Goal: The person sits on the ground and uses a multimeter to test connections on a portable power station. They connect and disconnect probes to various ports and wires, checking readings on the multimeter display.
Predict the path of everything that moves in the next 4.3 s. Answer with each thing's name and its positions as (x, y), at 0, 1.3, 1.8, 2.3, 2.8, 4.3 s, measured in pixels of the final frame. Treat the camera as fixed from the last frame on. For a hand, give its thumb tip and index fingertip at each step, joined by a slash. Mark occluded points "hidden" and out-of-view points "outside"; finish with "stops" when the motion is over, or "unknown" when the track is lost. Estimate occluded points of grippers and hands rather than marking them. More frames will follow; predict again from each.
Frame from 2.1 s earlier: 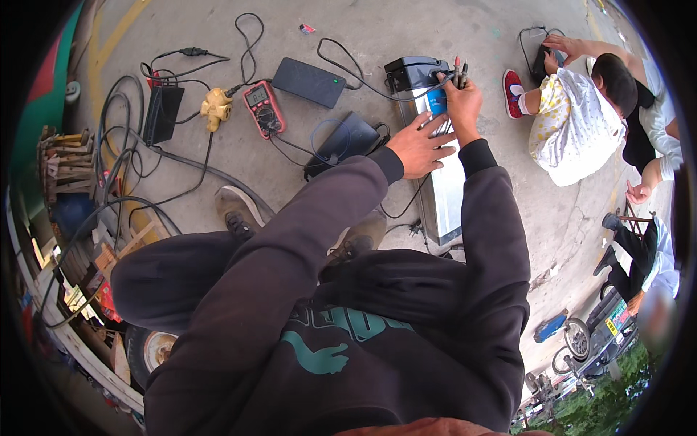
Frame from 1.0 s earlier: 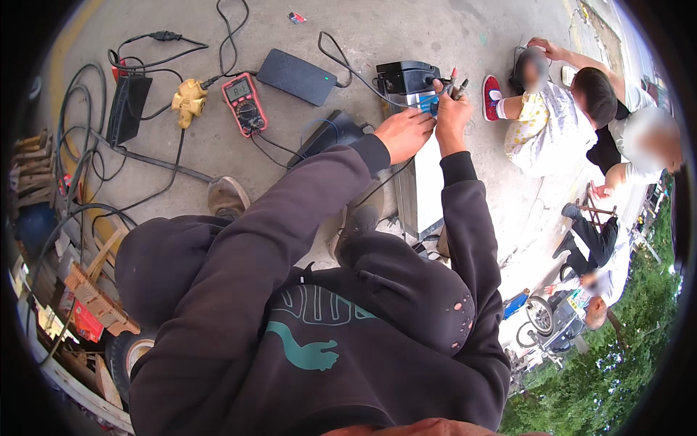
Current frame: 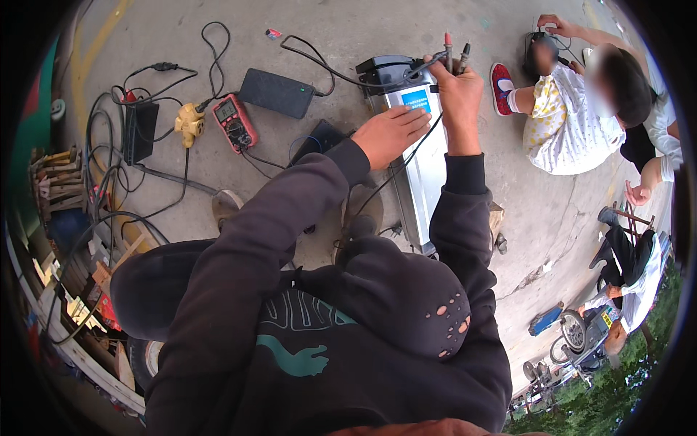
silver battery pack with black end cap: (416, 153) (409, 147) (416, 143) (409, 141) (406, 141) (403, 139)
red-tipped multimeter probe with blue wire: (449, 54) (374, 108) (391, 68) (398, 52) (403, 51) (406, 47)
black multimeter probe with blue tape: (463, 61) (515, 170) (490, 114) (443, 101) (439, 97) (439, 96)
left hand: (400, 142)/(428, 123) (382, 96)/(380, 78) (405, 71)/(397, 67) (405, 63)/(393, 56) (410, 61)/(390, 55) (412, 59)/(392, 51)
right hand: (428, 58)/(433, 68) (528, 156)/(536, 149) (482, 97)/(474, 73) (436, 82)/(433, 76) (429, 81)/(426, 78) (427, 81)/(424, 77)

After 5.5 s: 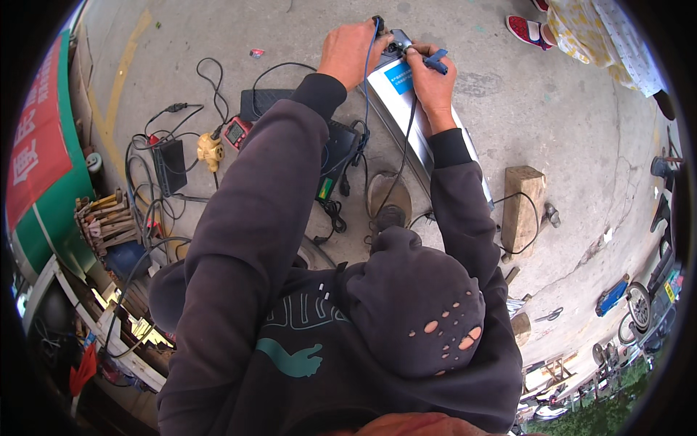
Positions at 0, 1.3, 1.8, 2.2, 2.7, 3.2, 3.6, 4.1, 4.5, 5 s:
silver battery pack with black end cap: (409, 120) (437, 128) (443, 126) (445, 126) (442, 127) (431, 126) (424, 122) (420, 122) (416, 121) (412, 118)
red-tipped multimeter probe with blue wire: (381, 28) (413, 31) (420, 30) (423, 29) (420, 30) (402, 33) (389, 34) (386, 33) (366, 33) (381, 22)
black multimeter probe with blue tape: (429, 60) (455, 53) (459, 50) (461, 50) (458, 51) (445, 53) (438, 55) (435, 54) stops
left hand: (390, 38)/(372, 33) (403, 44)/(397, 39) (411, 45)/(404, 38) (411, 44)/(405, 37) (409, 44)/(404, 38) (401, 40)/(389, 37) (397, 41)/(379, 40) (394, 40)/(377, 37) (380, 38)/(371, 36) (389, 34)/(369, 30)
right hand: (409, 52)/(410, 48) (429, 45)/(424, 47) (436, 44)/(430, 45) (436, 44)/(432, 46) (436, 45)/(430, 46) (424, 46)/(420, 50) (416, 47)/(415, 47) (415, 47)/(414, 47) stops

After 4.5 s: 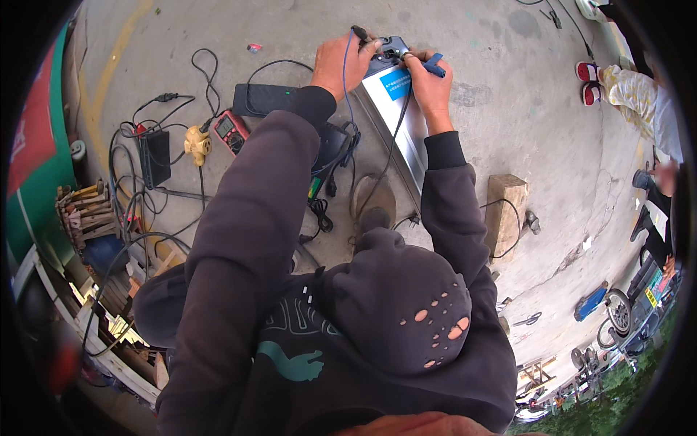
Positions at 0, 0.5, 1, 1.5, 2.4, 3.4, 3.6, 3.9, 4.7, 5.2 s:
red-tipped multimeter probe with blue wire: (365, 38) (380, 28) (382, 32) (404, 33) (396, 37) (226, 170) (222, 166) (219, 167) (295, 72) (340, 42)
black multimeter probe with blue tape: (427, 64) (425, 64) (426, 65) (442, 66) (437, 64) (444, 61) (443, 59) (445, 61) (444, 67) (434, 74)
left hand: (378, 44)/(369, 41) (387, 40)/(367, 36) (389, 42)/(371, 36) (401, 47)/(390, 43) (397, 45)/(382, 42) (226, 192)/(234, 169) (226, 172)/(225, 155) (223, 175)/(218, 160) (303, 75)/(300, 86) (358, 46)/(346, 49)
right hand: (407, 58)/(406, 57) (405, 58)/(405, 56) (407, 57)/(406, 55) (420, 57)/(415, 55) (416, 56)/(412, 57) (422, 52)/(418, 51) (421, 51)/(417, 49) (423, 53)/(420, 51) (425, 56)/(419, 59) (415, 62)/(411, 64)

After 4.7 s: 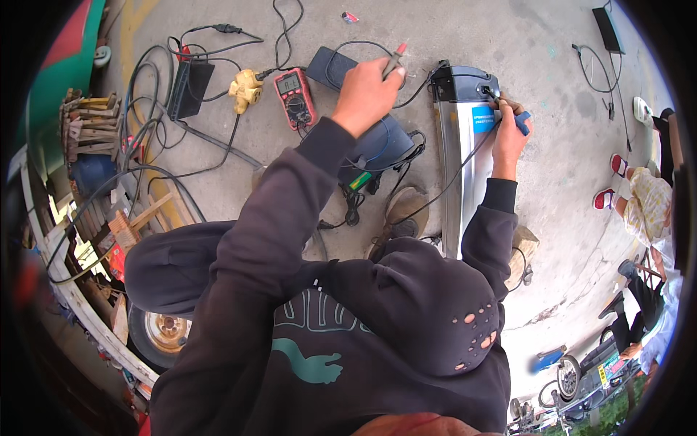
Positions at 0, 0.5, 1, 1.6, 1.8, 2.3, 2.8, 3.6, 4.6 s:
red-tipped multimeter probe with blue wire: (392, 63) (428, 50) (402, 89) (408, 155) (416, 158) (417, 146) (394, 127) (344, 153) (335, 117)
black multimeter probe with blue tape: (516, 118) (507, 121) (509, 117) (506, 113) (506, 114) (518, 134) (450, 177) (438, 175) (440, 181)
black charger output plug with cable: hidden hidden (427, 96) (430, 162) (433, 167) (432, 154) (418, 123) (408, 137) (412, 145)
left hand: (401, 71)/(389, 79) (444, 63)/(429, 59) (423, 116)/(418, 86) (427, 182)/(426, 141) (432, 185)/(433, 148) (436, 172)/(428, 139) (419, 144)/(411, 121) (331, 159)/(363, 134) (369, 135)/(380, 124)
right hand: (504, 102)/(497, 101) (496, 104)/(490, 103) (498, 101)/(491, 101) (494, 99)/(489, 99) (495, 99)/(489, 99) (516, 111)/(513, 102) (420, 161)/(430, 121) (405, 151)/(416, 130) (406, 157)/(420, 138)

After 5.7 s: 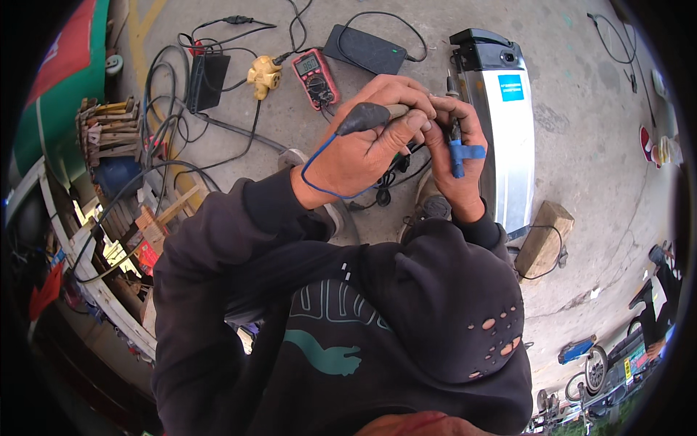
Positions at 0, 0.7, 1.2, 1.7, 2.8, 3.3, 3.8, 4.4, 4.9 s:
red-tipped multimeter probe with blue wire: (387, 112) (368, 93) (373, 89) (421, 73) (445, 89) (469, 97) (470, 98) (472, 103) (388, 32)
black multimeter probe with blue tape: (455, 146) (460, 142) (465, 138) (493, 141) (473, 170) (497, 170) (499, 165) (500, 166) (422, 195)
black charger output plug with cable: (431, 118) (426, 111) (423, 108) (436, 102) (463, 123) (473, 135) (470, 135) (472, 137) (425, 68)
left hand: (413, 116)/(428, 110) (409, 99)/(433, 98) (406, 97)/(432, 91) (437, 92)/(453, 87) (462, 111)/(471, 99) (469, 118)/(474, 108) (470, 121)/(466, 112) (470, 124)/(470, 110) (412, 50)/(428, 50)
right hand: (423, 122)/(432, 102) (428, 122)/(449, 94) (435, 117)/(456, 88) (492, 122)/(500, 90) (459, 140)/(467, 129) (484, 141)/(489, 128) (488, 139)/(493, 127) (488, 140)/(492, 129) (428, 174)/(421, 153)

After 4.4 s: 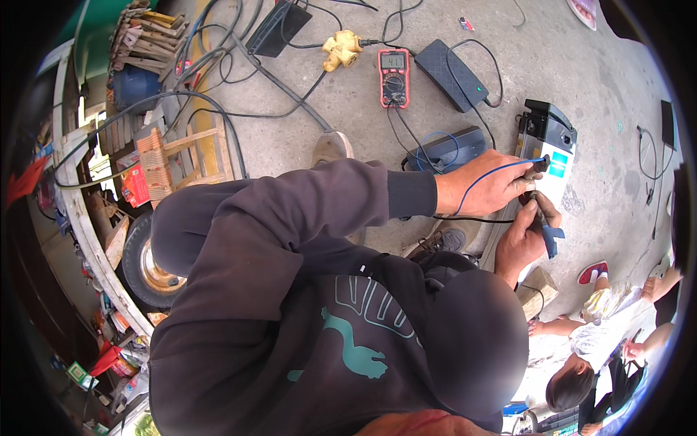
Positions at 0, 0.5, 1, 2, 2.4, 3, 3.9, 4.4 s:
red-tipped multimeter probe with blue wire: (537, 170) (496, 77) (503, 78) (479, 175) hidden hidden (456, 197) (462, 191)
black multimeter probe with blue tape: (546, 231) (470, 228) (409, 182) stops
black charger output plug with cable: (527, 197) (511, 123) (522, 133) (570, 146) (569, 142) (574, 150) (573, 142) (573, 142)
left hand: (530, 186)/(531, 174) (510, 104)/(517, 107) (522, 102)/(525, 112) (456, 202)/(467, 197) (528, 192)/(506, 152) (543, 189)/(513, 145) (485, 205)/(492, 188) outside
right hand: (531, 203)/(537, 195) (467, 210)/(471, 190) (515, 152)/(535, 125) (574, 146)/(575, 146) (571, 142)/(573, 148) (571, 145)/(574, 154) (572, 155)/(584, 148) (421, 232)/(432, 221)

